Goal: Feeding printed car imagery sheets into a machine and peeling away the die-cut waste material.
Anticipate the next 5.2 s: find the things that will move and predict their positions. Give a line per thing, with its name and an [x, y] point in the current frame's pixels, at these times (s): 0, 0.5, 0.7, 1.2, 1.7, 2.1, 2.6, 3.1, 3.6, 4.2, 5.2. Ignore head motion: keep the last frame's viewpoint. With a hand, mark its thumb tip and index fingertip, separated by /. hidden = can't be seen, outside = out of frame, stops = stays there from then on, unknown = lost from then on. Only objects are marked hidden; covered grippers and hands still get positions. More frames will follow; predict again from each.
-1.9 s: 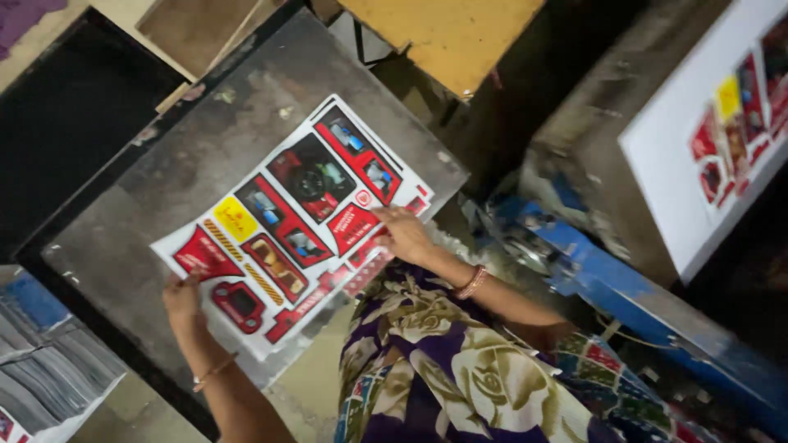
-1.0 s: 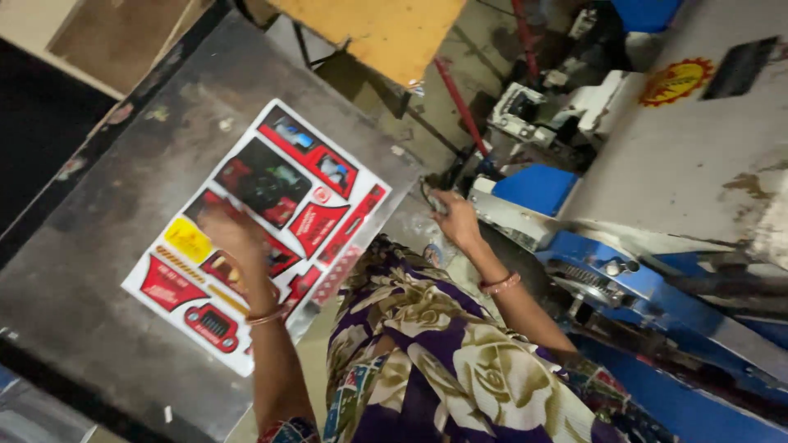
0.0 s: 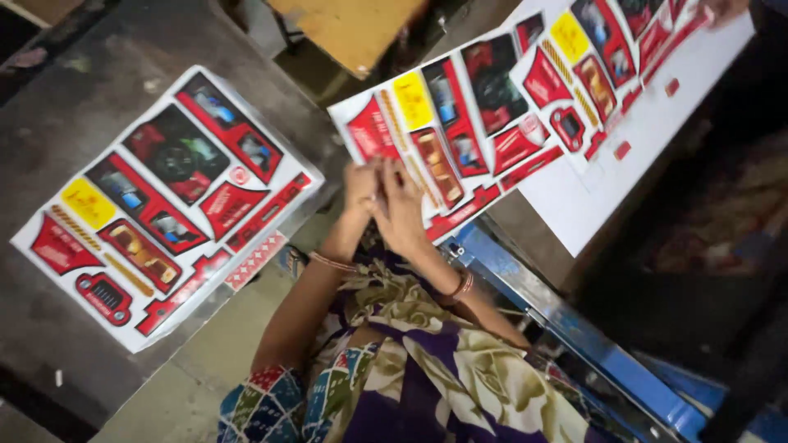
red car sticker sheet: [453, 127] [170, 225] [176, 213] [193, 207] [173, 205] [173, 205] [173, 205] hidden hidden hidden hidden
red car sticker sheet: [609, 52] [609, 52] hidden hidden hidden hidden [393, 130] [210, 233] [205, 227] [195, 215] [195, 215]
red car sticker sheet: hidden hidden hidden hidden hidden hidden [605, 76] [605, 76] hidden hidden [231, 200]
left hand: [385, 165]/[387, 165] [71, 273]/[60, 272] [43, 260]/[5, 258] [62, 212]/[66, 208] [315, 180]/[310, 161] [427, 185]/[427, 167] [296, 158]/[297, 164] [84, 269]/[64, 261] [67, 246]/[50, 237] [375, 208]/[377, 190] [138, 235]/[124, 236]
right hand: [387, 189]/[393, 161] [281, 237]/[276, 208] [300, 226]/[297, 175] [332, 208]/[333, 171] [547, 218]/[539, 209] [638, 164]/[646, 159] [381, 199]/[383, 174] [328, 244]/[318, 192] [349, 219]/[343, 172] [551, 240]/[553, 236] [319, 237]/[318, 213]

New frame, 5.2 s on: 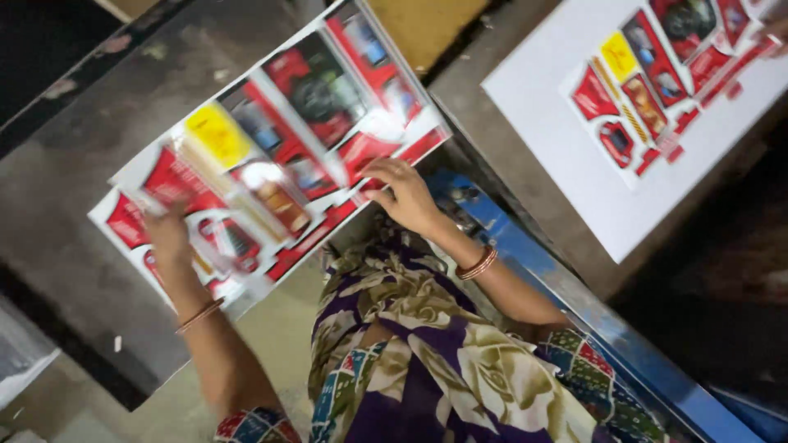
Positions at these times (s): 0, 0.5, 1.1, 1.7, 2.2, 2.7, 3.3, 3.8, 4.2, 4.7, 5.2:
red car sticker sheet: [286, 158] [244, 216] [246, 178] [246, 178] [246, 178] hidden hidden hidden hidden hidden hidden
red car sticker sheet: [665, 74] hidden hidden hidden [516, 121] [205, 245] [223, 234] [235, 211] [235, 211] [235, 211] hidden
red car sticker sheet: hidden hidden hidden hidden [664, 122] [664, 122] hidden hidden hidden [506, 145] [208, 254]
left hand: [195, 197]/[183, 198] [120, 236]/[100, 228] [169, 186]/[152, 175] [422, 167]/[427, 151] [414, 172]/[408, 153] [108, 272]/[91, 269] [99, 235]/[101, 231] [299, 186]/[294, 171] [412, 195]/[418, 181] [393, 177]/[393, 177] [94, 285]/[83, 275]
right hand: [367, 197]/[367, 173] [376, 222]/[364, 162] [402, 209]/[410, 182] outside [419, 201]/[444, 166] [317, 252]/[314, 223] [359, 224]/[364, 183] [461, 249]/[461, 237] outside [410, 225]/[428, 193] [307, 271]/[303, 243]

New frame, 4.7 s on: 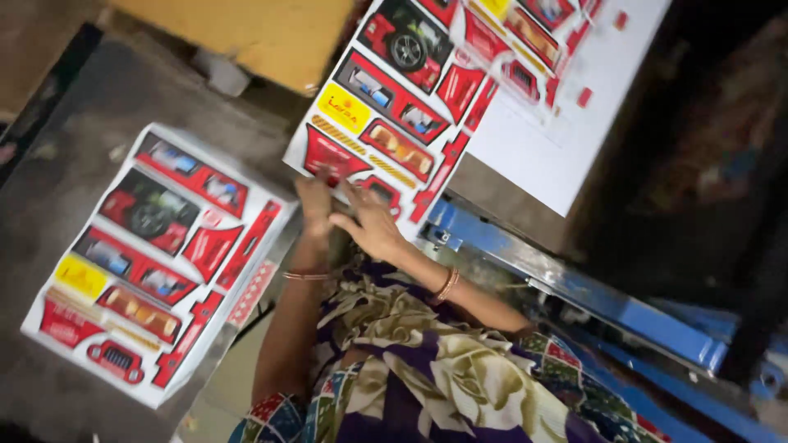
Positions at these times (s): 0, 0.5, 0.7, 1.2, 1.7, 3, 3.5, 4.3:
red car sticker sheet: [396, 101] [155, 301] [157, 303] [166, 286] [150, 269] hidden hidden hidden
red car sticker sheet: [532, 31] [532, 31] hidden hidden hidden [164, 309] [164, 292] [169, 265]
left hand: [323, 171]/[323, 171] [81, 362]/[69, 356] [70, 358]/[48, 361] [67, 315]/[62, 316] [280, 203]/[266, 185] [93, 363]/[89, 364] [64, 318]/[67, 315] [304, 203]/[296, 188]
right hand: [338, 212]/[347, 175] [264, 288]/[252, 263] [286, 270]/[264, 222] [305, 247]/[299, 204] [522, 225]/[516, 221] [278, 290]/[262, 258] [301, 248]/[298, 208] outside/[742, 262]

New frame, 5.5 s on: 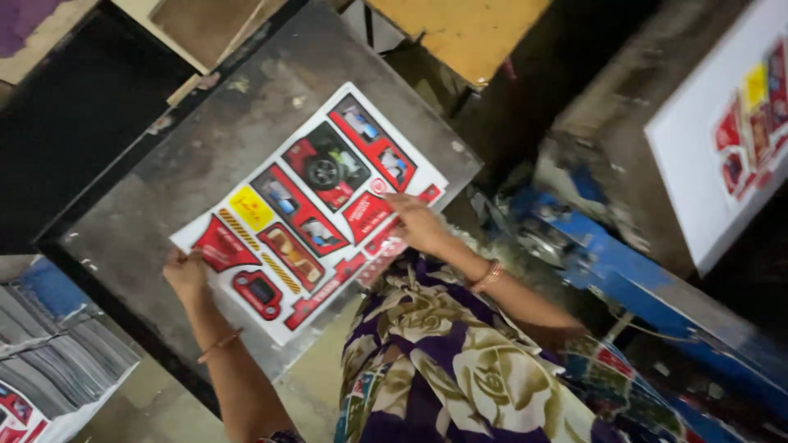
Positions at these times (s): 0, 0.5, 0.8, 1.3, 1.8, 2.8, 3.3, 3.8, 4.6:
red car sticker sheet: [310, 212] [338, 209] [386, 210] [482, 168] [482, 168] hidden hidden hidden hidden
red car sticker sheet: [761, 117] hidden hidden hidden [714, 113] [334, 221] [363, 192] stops
red car sticker sheet: hidden hidden hidden hidden outside hidden hidden hidden [401, 164]
left hand: [198, 245]/[192, 244] [215, 225]/[216, 222] [216, 215]/[209, 219] [427, 159]/[431, 142] [547, 166]/[550, 155] [227, 230]/[226, 229] [294, 185]/[279, 175] [462, 159]/[460, 144] [291, 187]/[281, 186]
right hand: [396, 230]/[391, 191] [447, 203]/[457, 171] [462, 210]/[473, 178] outside [575, 169]/[612, 134] [446, 214]/[450, 168] [491, 223]/[499, 199] outside [441, 206]/[441, 180]

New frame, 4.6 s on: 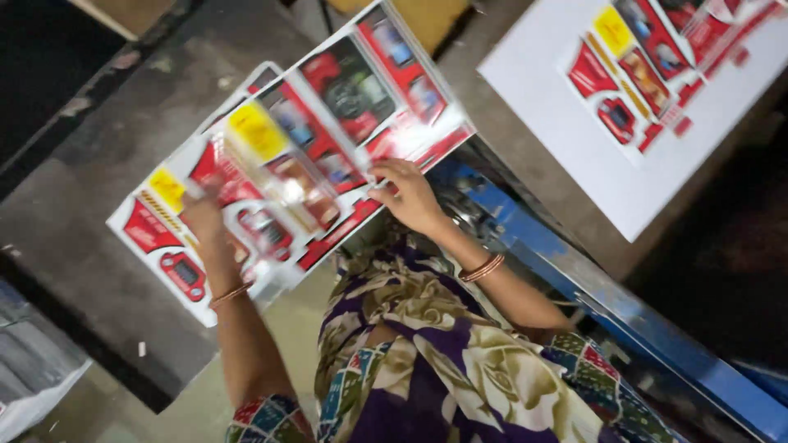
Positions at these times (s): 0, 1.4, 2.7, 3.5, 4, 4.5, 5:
red car sticker sheet: [323, 154] [274, 180] hidden hidden hidden hidden hidden
red car sticker sheet: [659, 52] hidden [232, 224] [270, 218] [247, 204] stops
red car sticker sheet: hidden hidden [687, 101] hidden hidden [742, 132] [322, 159]
left hand: [221, 180]/[211, 179] [376, 163]/[371, 143] [136, 264]/[126, 253] [150, 219]/[141, 209] [386, 163]/[383, 142] [482, 194]/[490, 183] [216, 209]/[194, 208]
right hand: [369, 198]/[369, 170] [562, 229]/[559, 227] [324, 242]/[316, 217] [384, 220]/[392, 178] [651, 249]/[645, 247] [629, 156]/[659, 155] [398, 208]/[396, 185]

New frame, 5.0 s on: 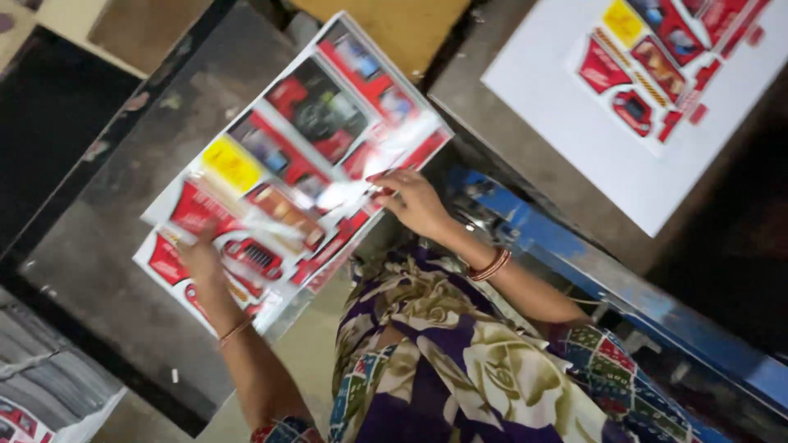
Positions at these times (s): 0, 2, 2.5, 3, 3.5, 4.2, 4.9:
red car sticker sheet: [302, 166] [295, 200] [295, 200] hidden hidden hidden hidden
red car sticker sheet: [665, 43] [688, 94] [303, 162] [262, 214] [259, 216] [249, 221] [249, 221]
left hand: [215, 225]/[195, 226] [452, 178]/[455, 166] [218, 219]/[206, 217] [157, 263]/[127, 260] [159, 250]/[161, 244] [203, 251]/[168, 244] [269, 208]/[230, 194]
right hand: [377, 204]/[373, 183] [578, 129]/[619, 120] [396, 199]/[393, 182] [376, 216]/[365, 153] [378, 203]/[379, 157] [325, 197]/[319, 160] [349, 172]/[358, 139]

